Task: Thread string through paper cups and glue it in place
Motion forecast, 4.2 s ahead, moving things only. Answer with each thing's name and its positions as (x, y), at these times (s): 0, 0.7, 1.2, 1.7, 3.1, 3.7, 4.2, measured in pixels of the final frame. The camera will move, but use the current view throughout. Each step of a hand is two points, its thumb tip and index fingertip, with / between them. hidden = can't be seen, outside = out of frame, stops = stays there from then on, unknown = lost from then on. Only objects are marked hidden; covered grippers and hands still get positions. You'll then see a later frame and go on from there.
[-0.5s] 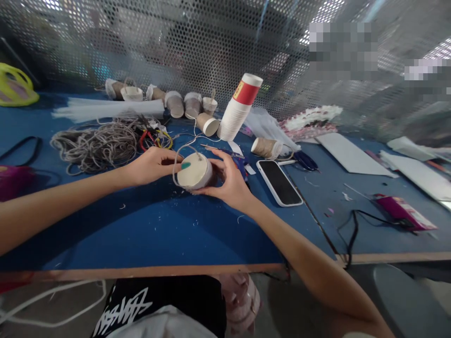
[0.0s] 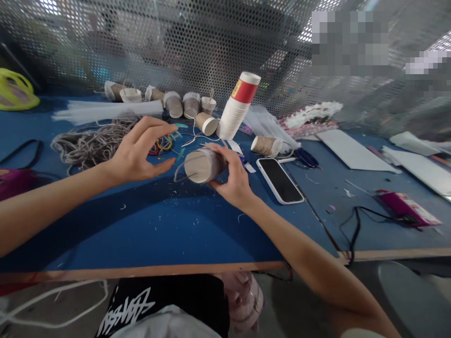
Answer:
left hand: (175, 159)/(175, 129) (187, 167)/(185, 176) (190, 167)/(181, 177) (191, 170)/(177, 179) (189, 172)/(175, 184) (184, 193)/(186, 189) (185, 192)/(181, 192)
right hand: (202, 178)/(214, 147) (214, 169)/(213, 149) (210, 171)/(212, 150) (207, 173)/(209, 152) (208, 172)/(208, 154) (205, 178)/(209, 157) (205, 179)/(208, 156)

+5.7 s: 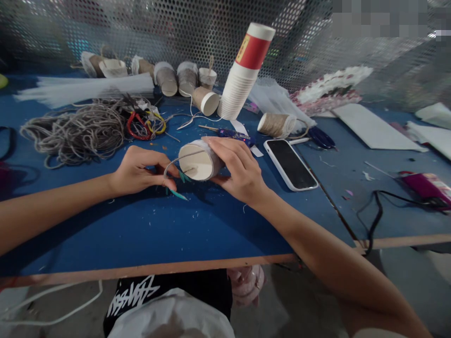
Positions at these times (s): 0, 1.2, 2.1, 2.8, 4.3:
twine-wrapped paper cup with string loop: (199, 160) (197, 154) (197, 154) (195, 151) (185, 140)
left hand: (179, 190)/(176, 178) (184, 184)/(179, 174) (187, 182)/(178, 175) (187, 181)/(179, 175) (182, 170)/(172, 162)
right hand: (205, 171)/(204, 142) (207, 159)/(199, 135) (203, 163)/(196, 134) (195, 173)/(199, 131) (196, 161)/(190, 117)

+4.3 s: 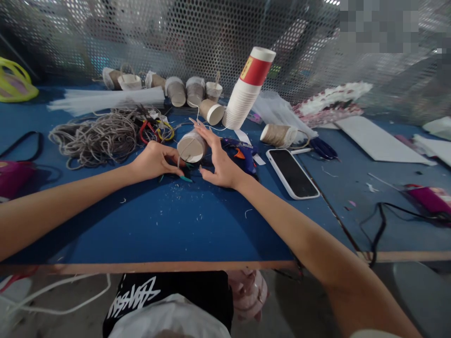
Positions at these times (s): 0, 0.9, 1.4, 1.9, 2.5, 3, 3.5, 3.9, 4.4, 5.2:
left hand: (187, 175)/(178, 167) (186, 175)/(182, 167) (187, 174)/(181, 168) (186, 174)/(180, 170) (186, 173)/(178, 170) (186, 172)/(182, 169) (186, 171)/(182, 170) (186, 171)/(182, 171) (187, 172)/(183, 170) (187, 163)/(181, 163)
right hand: (201, 167)/(197, 128) (221, 151)/(214, 151) (216, 153)/(204, 170) unknown

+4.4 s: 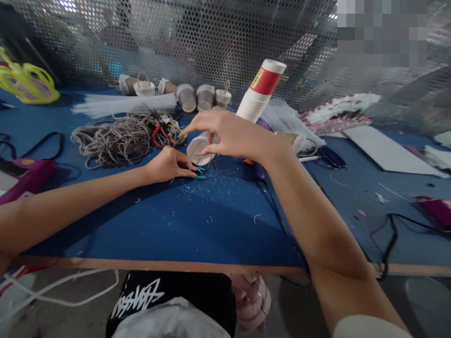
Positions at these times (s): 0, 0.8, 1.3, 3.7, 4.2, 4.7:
twine-wrapped paper cup with string loop: (202, 150) (204, 146) (207, 139) (203, 127) (205, 130) (208, 128)
left hand: (197, 175)/(193, 173) (198, 168)/(192, 167) (202, 163)/(193, 161) unknown
right hand: (204, 152)/(187, 140) (213, 157)/(200, 134) (217, 152)/(204, 126) (202, 132)/(196, 100) (205, 128)/(197, 105) (207, 126)/(200, 102)

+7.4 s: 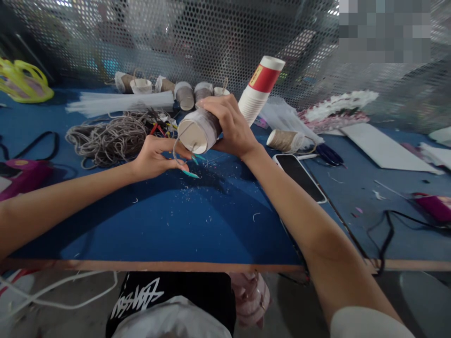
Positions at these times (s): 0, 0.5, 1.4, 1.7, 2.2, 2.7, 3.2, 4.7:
twine-wrapped paper cup with string loop: (198, 131) (199, 132) (198, 135) (201, 119) (202, 121) (195, 111) (196, 122) (196, 134)
right hand: (198, 136)/(193, 105) (198, 136)/(191, 105) (200, 126)/(191, 111) (203, 115)/(194, 92) (203, 112)/(196, 81) (213, 88)/(206, 108) (199, 90)/(196, 96) (191, 103)/(192, 117)

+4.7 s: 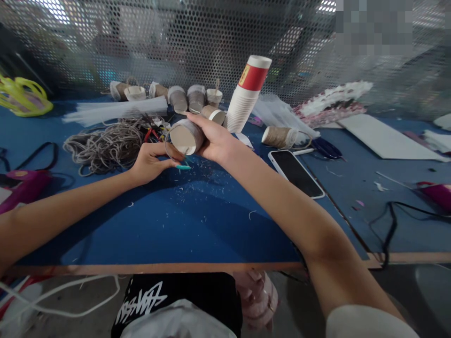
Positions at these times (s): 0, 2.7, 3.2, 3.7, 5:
twine-wrapped paper cup with string loop: (187, 136) (193, 124) (189, 130) (187, 132) (184, 132)
left hand: (186, 163)/(181, 162) (183, 163)/(169, 134) (181, 157)/(181, 157) (179, 156)/(178, 160) (177, 155)/(181, 159)
right hand: (179, 106)/(183, 120) (195, 101)/(192, 104) unknown

